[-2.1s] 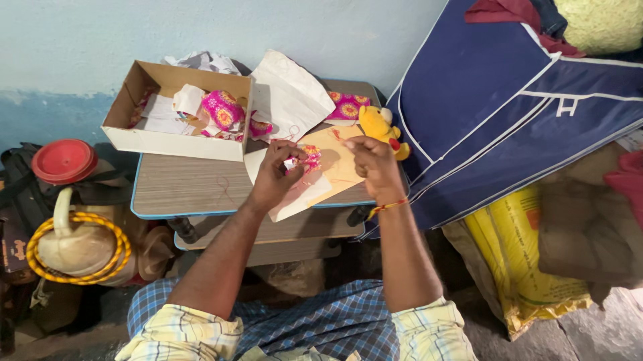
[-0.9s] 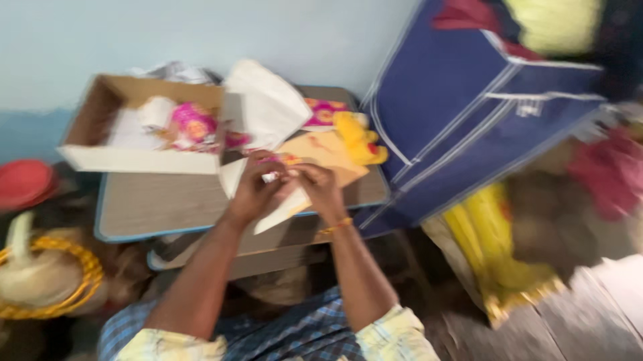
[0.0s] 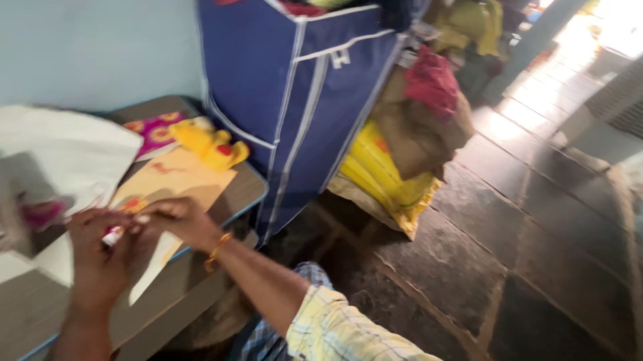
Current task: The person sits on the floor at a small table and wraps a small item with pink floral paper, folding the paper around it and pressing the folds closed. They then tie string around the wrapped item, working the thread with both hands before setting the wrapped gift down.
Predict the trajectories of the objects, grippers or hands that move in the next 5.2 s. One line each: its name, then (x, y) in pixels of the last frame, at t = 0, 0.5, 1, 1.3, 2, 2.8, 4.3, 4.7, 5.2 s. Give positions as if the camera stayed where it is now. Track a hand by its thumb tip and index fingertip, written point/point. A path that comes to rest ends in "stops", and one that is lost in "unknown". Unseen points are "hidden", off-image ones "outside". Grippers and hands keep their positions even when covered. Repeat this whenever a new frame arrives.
small pink floral fabric piece: (121, 225) (147, 212) stops
needle with red thread: hidden hidden hidden (163, 212) (167, 217) (174, 207) (171, 211) (181, 201) (189, 194)
left hand: (134, 230)/(128, 225) (155, 223)/(153, 219) (163, 220)/(153, 217) (159, 220)/(154, 214) (155, 219)/(151, 215) (155, 219)/(152, 215) (167, 223)/(160, 215) (159, 220)/(156, 219) (155, 219)/(155, 219)
right hand: (142, 220)/(134, 215) (174, 207)/(169, 204) (174, 209)/(159, 201) (171, 221)/(150, 200) (170, 219)/(170, 217) (177, 204)/(174, 206) (176, 206)/(173, 208) (186, 193)/(184, 198) (198, 181)/(192, 177)

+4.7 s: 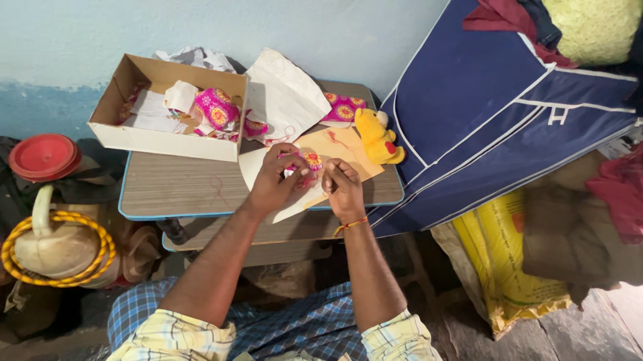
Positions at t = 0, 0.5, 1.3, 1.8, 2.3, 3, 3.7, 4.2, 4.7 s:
needle with red thread: (323, 168) (332, 167) (367, 142) (365, 147) (324, 150) (310, 150) (319, 144) (338, 162) (329, 171)
right hand: (331, 164)/(326, 167) (345, 160)/(342, 155) (406, 134)/(405, 123) (421, 120)/(419, 112) (346, 132)/(343, 122) (325, 132)/(321, 120) (325, 139)/(321, 129) (348, 167)/(355, 157) (326, 180)/(328, 174)

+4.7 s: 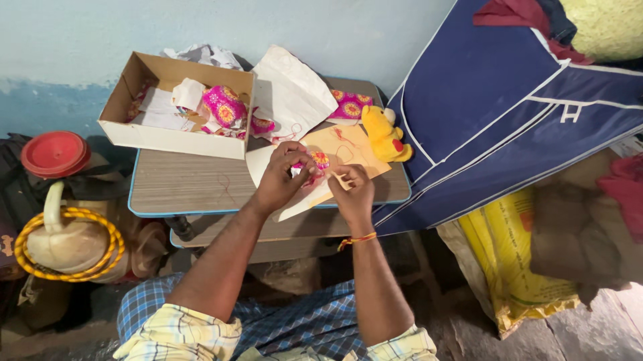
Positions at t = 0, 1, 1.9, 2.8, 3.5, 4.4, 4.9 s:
needle with red thread: (336, 168) (320, 170) (329, 174) (313, 181) (319, 179) (318, 178) (310, 173)
left hand: (312, 169)/(310, 168) (310, 169)/(311, 165) (309, 169)/(308, 166) (304, 168)/(306, 158) (311, 186)/(309, 170) (303, 170)/(307, 161) (304, 170)/(307, 162)
right hand: (332, 177)/(334, 172) (318, 176)/(317, 173) (338, 173)/(333, 172) (326, 183)/(324, 178) (337, 177)/(330, 176) (327, 180)/(323, 177) (311, 174)/(308, 172)

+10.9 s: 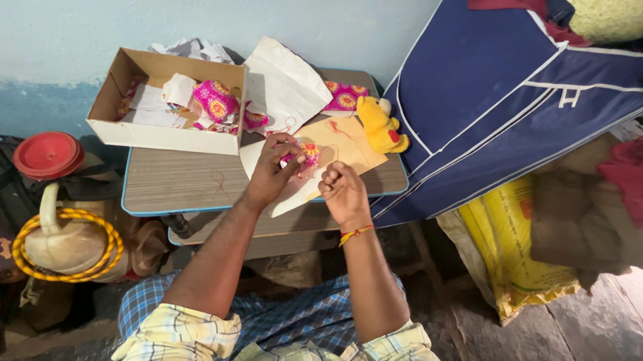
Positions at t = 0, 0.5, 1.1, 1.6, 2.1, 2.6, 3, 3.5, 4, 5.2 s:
small pink floral fabric piece: (302, 157) (299, 156) (292, 150) (289, 148) (289, 147) (291, 148) (292, 150) (293, 151) (299, 155) (300, 154)
needle with red thread: (323, 168) (348, 166) (382, 171) (411, 160) (434, 153) (315, 162) (318, 162) (327, 164) (310, 142) (295, 131)
left hand: (302, 160)/(302, 156) (297, 158)/(297, 152) (288, 146)/(289, 146) (282, 143)/(284, 144) (283, 143)/(283, 144) (285, 145)/(286, 145) (287, 145)/(287, 146) (289, 148)/(290, 146) (295, 153)/(297, 148) (306, 168)/(300, 148)
right hand: (340, 165)/(338, 170) (387, 167)/(382, 170) (405, 175)/(404, 181) (430, 163)/(431, 165) (447, 150)/(448, 150) (313, 167)/(319, 158) (327, 162)/(328, 168) (341, 163)/(331, 167) (315, 146)/(312, 145) (302, 130)/(298, 128)

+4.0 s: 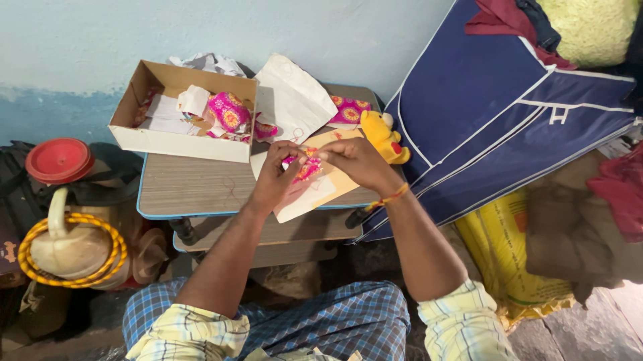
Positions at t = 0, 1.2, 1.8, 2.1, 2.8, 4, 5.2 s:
needle with red thread: (315, 152) (301, 142) (303, 143) (304, 159) (302, 154) (313, 145) (312, 101)
left hand: (301, 162)/(303, 158) (310, 177)/(305, 158) (308, 173)/(301, 159) (303, 169)/(298, 157) (299, 162)/(299, 154) (298, 171)/(294, 157) (303, 177)/(301, 161)
right hand: (321, 156)/(317, 155) (308, 141)/(304, 139) (309, 145)/(303, 138) (312, 169)/(308, 158) (305, 157)/(304, 152) (314, 142)/(314, 141) (313, 91)/(310, 92)

